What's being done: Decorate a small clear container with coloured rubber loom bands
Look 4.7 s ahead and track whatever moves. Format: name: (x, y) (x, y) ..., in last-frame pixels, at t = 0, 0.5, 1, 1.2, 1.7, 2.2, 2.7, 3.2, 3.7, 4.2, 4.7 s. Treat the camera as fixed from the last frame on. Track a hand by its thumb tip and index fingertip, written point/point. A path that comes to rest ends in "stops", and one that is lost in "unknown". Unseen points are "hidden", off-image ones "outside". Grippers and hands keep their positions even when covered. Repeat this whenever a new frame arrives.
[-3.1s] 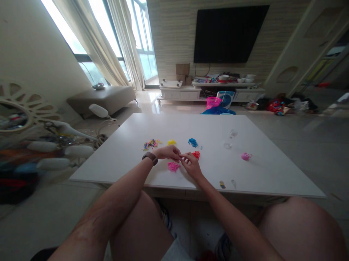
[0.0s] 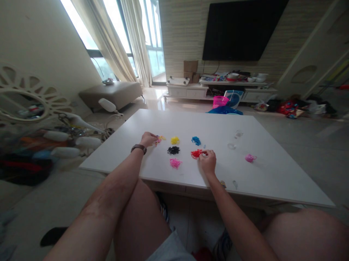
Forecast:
right hand: (203, 155)/(202, 154) (203, 155)/(202, 155) (203, 155)/(201, 155) (203, 155)/(202, 155) (202, 154)/(201, 155) (192, 156)/(191, 155) (199, 153)/(198, 154) (201, 153)/(200, 154) stops

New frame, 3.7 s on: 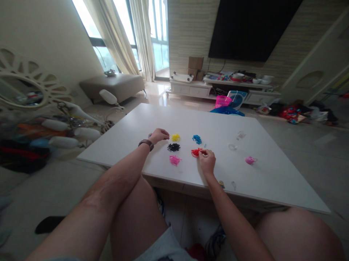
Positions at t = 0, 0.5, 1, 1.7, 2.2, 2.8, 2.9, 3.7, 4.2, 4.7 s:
left hand: (172, 138)/(169, 136) (174, 137)/(174, 131) (159, 137)/(160, 135) (160, 136)/(159, 135) (164, 136)/(162, 134) (167, 138)/(164, 137) (168, 139)/(166, 139) (190, 157)/(191, 152) (189, 158)/(192, 153) (190, 154)/(191, 150)
right hand: (202, 152)/(200, 153) (202, 152)/(201, 153) (202, 153)/(201, 154) (202, 153)/(201, 154) (201, 153)/(200, 154) (201, 153)/(200, 155) (200, 153)/(200, 155) (189, 157)/(189, 154) (189, 157)/(190, 159) (192, 156)/(193, 158)

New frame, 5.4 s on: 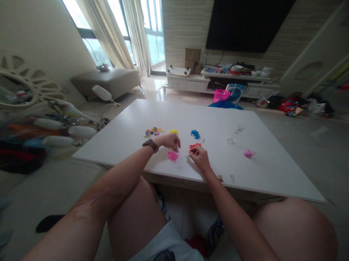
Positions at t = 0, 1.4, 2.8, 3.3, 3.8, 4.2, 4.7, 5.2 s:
right hand: (190, 152)/(191, 154) (179, 134)/(179, 135) (209, 144)/(207, 142) (201, 143)/(200, 142) (203, 141)/(201, 138) (206, 142)/(203, 140) (207, 142)/(204, 142) (206, 143)/(204, 143)

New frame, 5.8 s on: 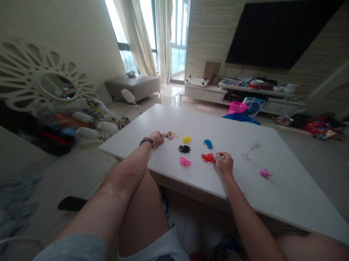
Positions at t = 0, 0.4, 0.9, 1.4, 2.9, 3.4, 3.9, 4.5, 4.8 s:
left hand: (161, 144)/(163, 142) (172, 144)/(173, 142) (189, 148)/(193, 146) (192, 149)/(195, 146) (181, 134)/(182, 132) unknown
right hand: (219, 154)/(217, 155) (219, 154)/(216, 155) (206, 154)/(205, 152) (201, 148)/(199, 150) (218, 147)/(216, 149) stops

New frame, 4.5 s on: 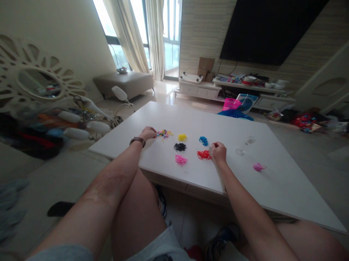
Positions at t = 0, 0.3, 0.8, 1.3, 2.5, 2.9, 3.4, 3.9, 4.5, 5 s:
right hand: (214, 145)/(212, 146) (214, 145)/(212, 146) (214, 145)/(212, 146) (195, 157)/(194, 154) (202, 154)/(201, 156) (210, 142)/(210, 144) stops

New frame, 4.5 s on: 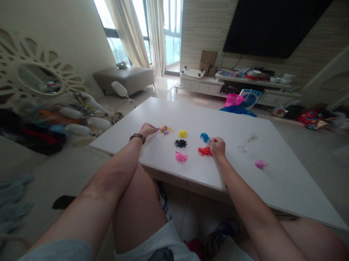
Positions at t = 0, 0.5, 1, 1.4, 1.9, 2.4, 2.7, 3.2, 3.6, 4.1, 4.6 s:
small bunch of mixed-colour loom bands: hidden hidden hidden (164, 130) (192, 142) (194, 147) stops
left hand: (160, 133)/(157, 131) (161, 131)/(157, 128) (162, 131)/(159, 129) (168, 131)/(166, 130) (190, 145)/(189, 143) (193, 149)/(191, 147) (188, 144)/(188, 144) (181, 139)/(182, 139) (194, 148)/(194, 148) (181, 154)/(184, 154) (192, 152)/(193, 150)
right hand: (212, 138)/(210, 142) (213, 138)/(210, 143) (213, 138)/(210, 142) (214, 138)/(211, 142) (193, 145)/(192, 144) (196, 148)/(195, 150) stops

